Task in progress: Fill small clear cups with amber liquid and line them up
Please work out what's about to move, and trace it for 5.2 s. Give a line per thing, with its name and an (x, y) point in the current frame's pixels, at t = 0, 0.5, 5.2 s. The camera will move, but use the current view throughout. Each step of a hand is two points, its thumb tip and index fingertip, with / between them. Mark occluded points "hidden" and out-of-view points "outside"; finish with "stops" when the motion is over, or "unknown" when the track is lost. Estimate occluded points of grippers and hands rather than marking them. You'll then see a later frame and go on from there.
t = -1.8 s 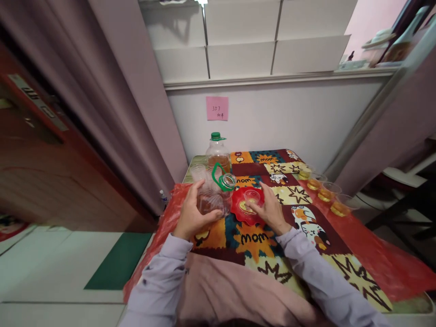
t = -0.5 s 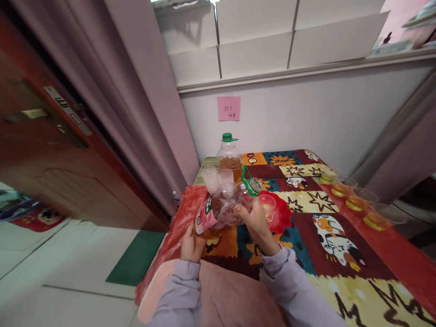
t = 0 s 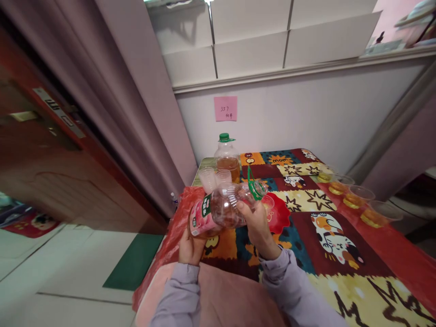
right hand: (234, 200)/(234, 195) (240, 197)/(234, 188) (252, 195)/(240, 192)

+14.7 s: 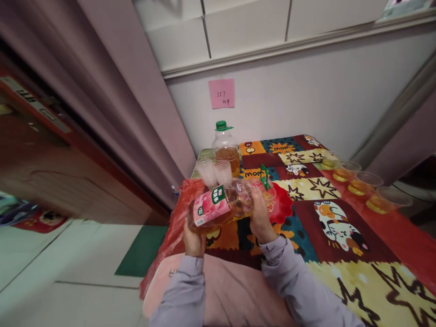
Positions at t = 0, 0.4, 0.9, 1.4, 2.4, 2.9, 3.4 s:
clear bottle with pink label and green handle: (224, 203) (223, 205) (221, 203) (222, 201) (212, 199) stops
small clear plastic cup: (268, 198) (268, 198) (268, 198) (268, 198) (264, 197) (267, 195) (320, 198)
left hand: (190, 210)/(194, 200) (179, 216)/(195, 202) (241, 224)/(216, 177) (231, 219)/(213, 179) (220, 216)/(202, 181) (221, 216)/(203, 181) (216, 208)/(201, 177)
right hand: (253, 188)/(244, 183) (251, 190)/(244, 183) (241, 196)/(236, 188) unknown

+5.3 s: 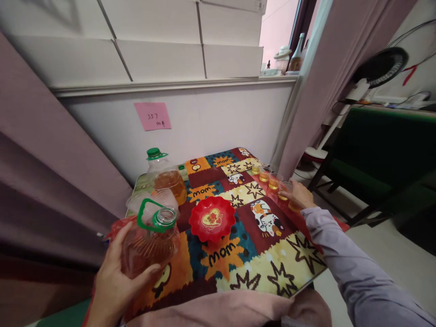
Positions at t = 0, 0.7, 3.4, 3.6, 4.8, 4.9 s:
clear bottle with pink label and green handle: (151, 245) (152, 246) hidden (138, 262) (144, 252) (146, 251)
small clear plastic cup: hidden hidden (164, 190) (190, 193) (213, 215) (213, 215)
right hand: (280, 191)/(289, 183) (291, 205)/(299, 196) (173, 192)/(174, 193) (196, 197)/(196, 198) (211, 221)/(216, 202) (211, 219)/(216, 203)

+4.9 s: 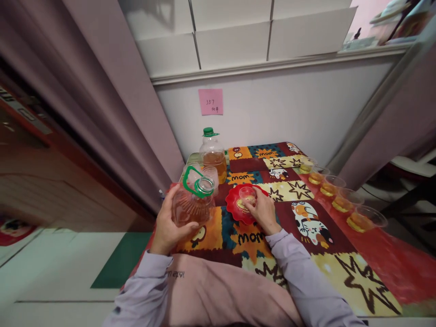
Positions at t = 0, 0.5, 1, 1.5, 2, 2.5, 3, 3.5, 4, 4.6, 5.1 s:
clear bottle with pink label and green handle: (192, 203) (192, 203) (192, 203) (195, 202) (200, 199) (196, 197) (195, 198) (196, 197) (192, 199) (204, 201) (208, 203)
pink towel: (222, 290) (222, 290) (222, 290) (222, 290) (222, 290) (232, 294) (231, 293) (239, 279) (235, 280) (239, 284) (226, 276)
left hand: (199, 219)/(178, 186) (199, 218)/(178, 185) (199, 218)/(179, 185) (201, 219)/(181, 186) (207, 218)/(186, 183) (202, 216)/(182, 182) (202, 214)/(183, 180) (202, 214)/(182, 181) (198, 214)/(179, 181) (210, 218)/(191, 182) (217, 222)/(197, 185)
right hand: (244, 200)/(251, 187) (246, 200)/(253, 187) (246, 200)/(255, 185) (245, 200)/(258, 181) (210, 218)/(216, 189) (296, 281)/(305, 294) outside/(329, 326) (306, 258)/(300, 253) (300, 277)/(298, 245) (319, 280)/(305, 266) (216, 204)/(230, 179)

